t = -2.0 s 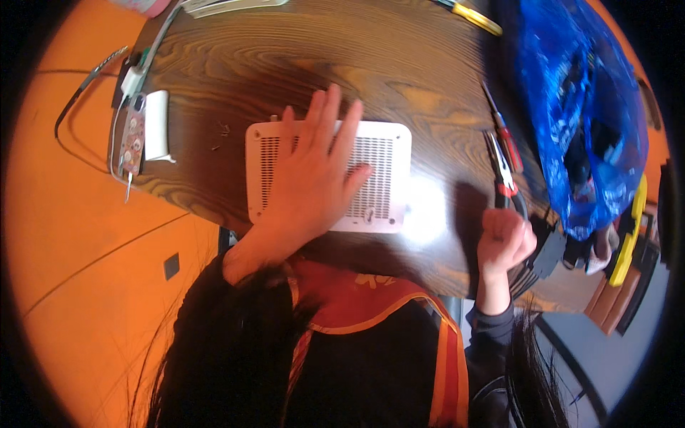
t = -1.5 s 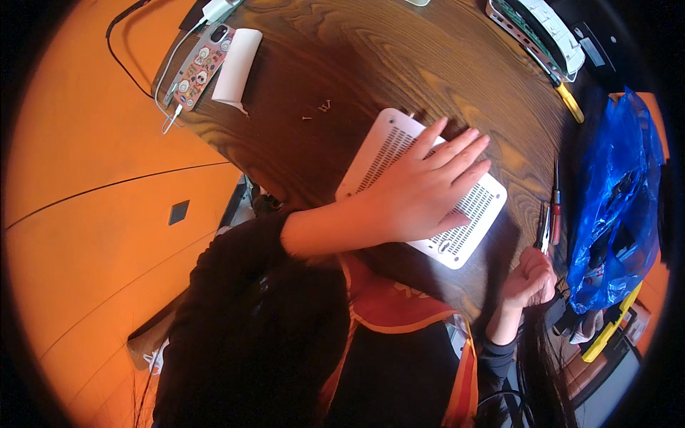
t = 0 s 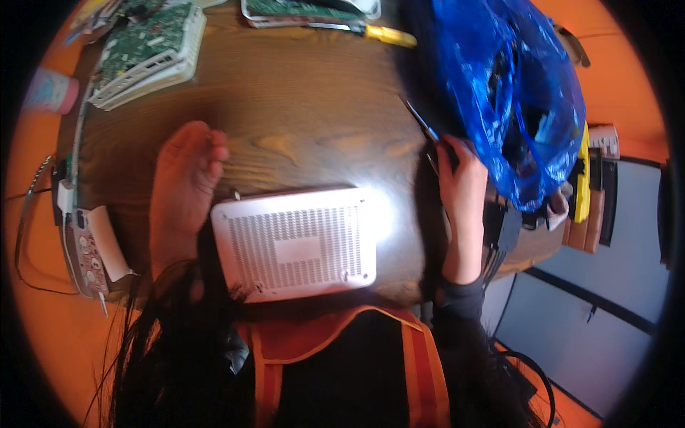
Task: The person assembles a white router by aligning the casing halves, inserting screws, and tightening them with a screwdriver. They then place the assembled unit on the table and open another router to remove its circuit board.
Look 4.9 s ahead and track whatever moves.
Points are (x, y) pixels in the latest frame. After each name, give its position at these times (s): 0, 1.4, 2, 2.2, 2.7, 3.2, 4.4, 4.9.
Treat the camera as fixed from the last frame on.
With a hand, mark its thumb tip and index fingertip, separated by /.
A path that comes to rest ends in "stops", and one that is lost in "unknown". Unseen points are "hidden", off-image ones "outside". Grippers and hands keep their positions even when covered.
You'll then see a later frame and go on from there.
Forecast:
yellow-handled screwdriver: (369, 32) (318, 164) (294, 177) (290, 188) (433, 247) (440, 246) (412, 218) (407, 222)
small metal screw: hidden hidden hidden hidden (303, 128) (364, 218) (315, 246) (320, 237)
left hand: (191, 133)/(202, 130) (204, 116)/(232, 118) (182, 125)/(199, 119) (175, 127)/(196, 118) (222, 229)/(251, 147) (323, 275)/(326, 227) (330, 279)/(322, 234) (322, 283)/(323, 234)
right hand: (442, 145)/(445, 136) (358, 186)/(347, 161) (335, 218)/(338, 190) (323, 234)/(320, 211) (448, 290)/(484, 246) (480, 267)/(506, 237) (457, 211)/(548, 201) (461, 234)/(553, 215)

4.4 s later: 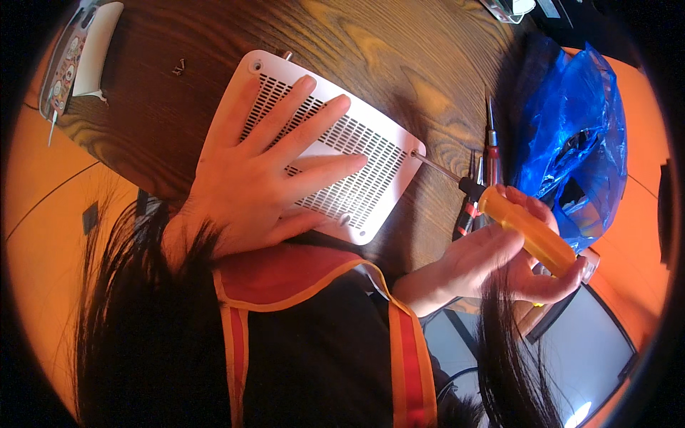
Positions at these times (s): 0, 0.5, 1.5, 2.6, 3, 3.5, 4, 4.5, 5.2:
yellow-handled screwdriver: (488, 199) (484, 202) (489, 189) (484, 188) (481, 176) (512, 201) (503, 203) (491, 204) (507, 224)
small metal screw: (175, 72) (175, 72) (175, 72) (175, 72) (175, 72) (175, 72) (175, 72) (180, 64) (306, 188)
left hand: (323, 215)/(348, 160) (308, 216)/(348, 162) (309, 222)/(346, 162) (312, 220)/(348, 162) (316, 216)/(351, 160) (300, 209)/(335, 170) (163, 88)/(161, 72) (186, 70)/(180, 58) (282, 187)/(286, 163)
right hand: (525, 220)/(592, 262) (522, 245)/(591, 275) (501, 202)/(593, 247) (505, 177)/(605, 246) (489, 168)/(603, 210) (526, 207)/(582, 236) (512, 215)/(523, 187) (505, 210)/(513, 183) (531, 244)/(553, 216)

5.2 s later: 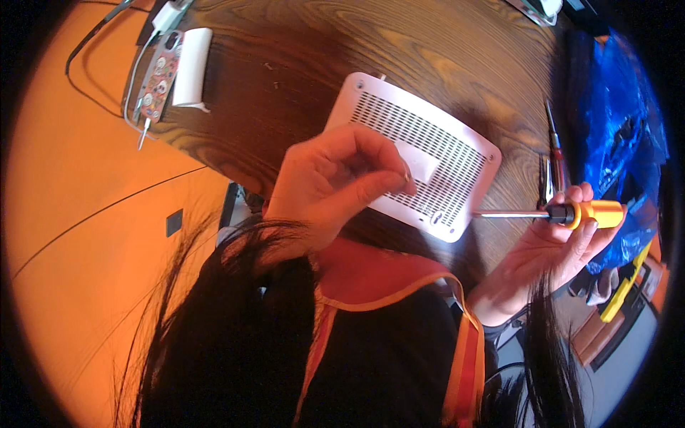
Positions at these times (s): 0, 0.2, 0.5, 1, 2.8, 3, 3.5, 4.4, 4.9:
yellow-handled screwdriver: (570, 215) (568, 221) (559, 222) (553, 246) (531, 244) (535, 235) (532, 232) stops
small metal screw: (409, 178) (425, 198) (428, 200) (427, 196) (484, 205) stops
left hand: (388, 179)/(391, 160) (413, 207)/(417, 187) (416, 205)/(420, 189) (416, 194)/(421, 191) (399, 198)/(426, 173) stops
right hand: (591, 231)/(609, 204) (591, 256)/(630, 232) (583, 237)/(635, 234) (571, 279)/(631, 287) (531, 259)/(592, 269) (556, 273)/(624, 287) (562, 264)/(627, 273) (543, 269)/(620, 268) (543, 246)/(622, 269)

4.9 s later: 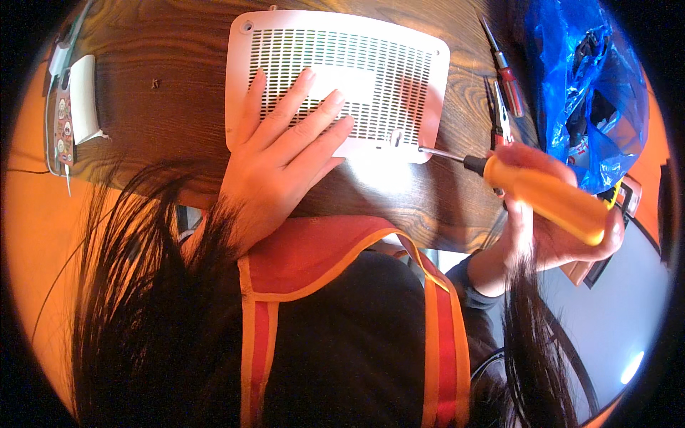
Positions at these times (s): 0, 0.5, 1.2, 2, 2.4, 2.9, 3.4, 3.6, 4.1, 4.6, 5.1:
white router: (336, 87) (336, 87) (336, 87) (336, 87) (336, 87) (336, 87) (336, 87) (336, 87) (336, 87) (336, 87) (389, 76)
yellow-handled screwdriver: (492, 170) (488, 192) (499, 176) (489, 195) (538, 178) (529, 181) (527, 187) (489, 188) (448, 236) (513, 214) (571, 135)
small metal screw: (153, 83) (153, 83) (153, 83) (153, 83) (153, 83) (164, 84) (226, 144) (273, 177) (295, 183) (365, 122) (406, 42)
right hand: (509, 191)/(616, 210) (500, 193)/(606, 241) (496, 163)/(612, 231) (504, 201)/(597, 268) (561, 181)/(598, 188) (547, 179)/(577, 169) (541, 202)/(588, 190) (520, 216)/(605, 190) (441, 264)/(545, 178) (519, 258)/(594, 270) (593, 165)/(656, 257)

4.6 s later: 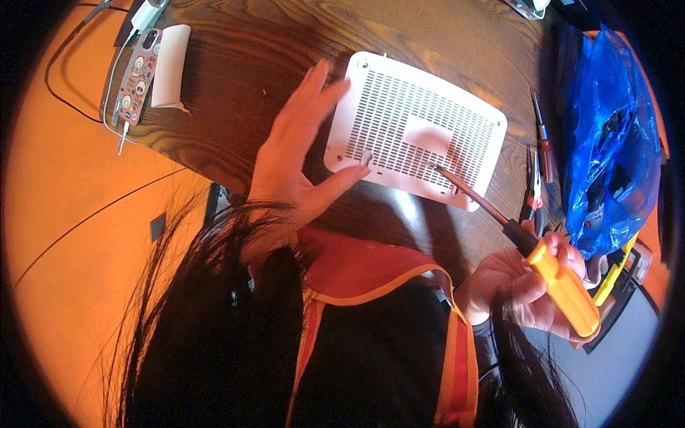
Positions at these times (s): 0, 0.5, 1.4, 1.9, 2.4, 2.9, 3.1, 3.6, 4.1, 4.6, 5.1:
white router: (415, 131) (454, 132) (446, 135) stops
yellow-handled screwdriver: (536, 255) (584, 200) (501, 84) (490, 49) (500, 50) (490, 51) (486, 38) (478, 26) (493, 46) (498, 48) (492, 46)
small metal screw: (439, 169) (478, 111) (425, 70) (420, 65) (424, 69) (422, 68) (421, 67) (417, 62) (424, 68) stops
left hand: (360, 173)/(360, 96) (418, 236)/(454, 201) (394, 237)/(443, 214) stops
right hand: (538, 285)/(592, 303) (595, 220)/(642, 290) (512, 89)/(604, 84) unknown

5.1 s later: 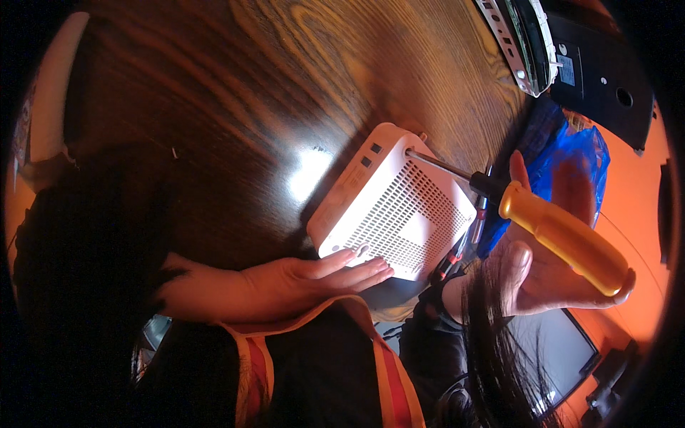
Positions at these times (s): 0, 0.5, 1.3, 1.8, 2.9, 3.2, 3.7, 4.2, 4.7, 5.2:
yellow-handled screwdriver: (511, 199) (512, 204) (514, 195) (514, 200) (483, 271) (469, 277) (465, 288) (472, 322) (470, 333) (461, 353)
small metal screw: (174, 153) (174, 153) (174, 153) (174, 153) (195, 136) (264, 51) (297, 27) (386, 318) (388, 329) (385, 341)
right hand: (526, 224)/(618, 221) (550, 229)/(620, 256) (546, 204)/(632, 236) (521, 209)/(626, 251) (490, 282)/(525, 286) (478, 289)/(516, 293) (474, 295)/(514, 302) (483, 341)/(529, 329) (482, 356)/(525, 344) (463, 363)/(525, 363)

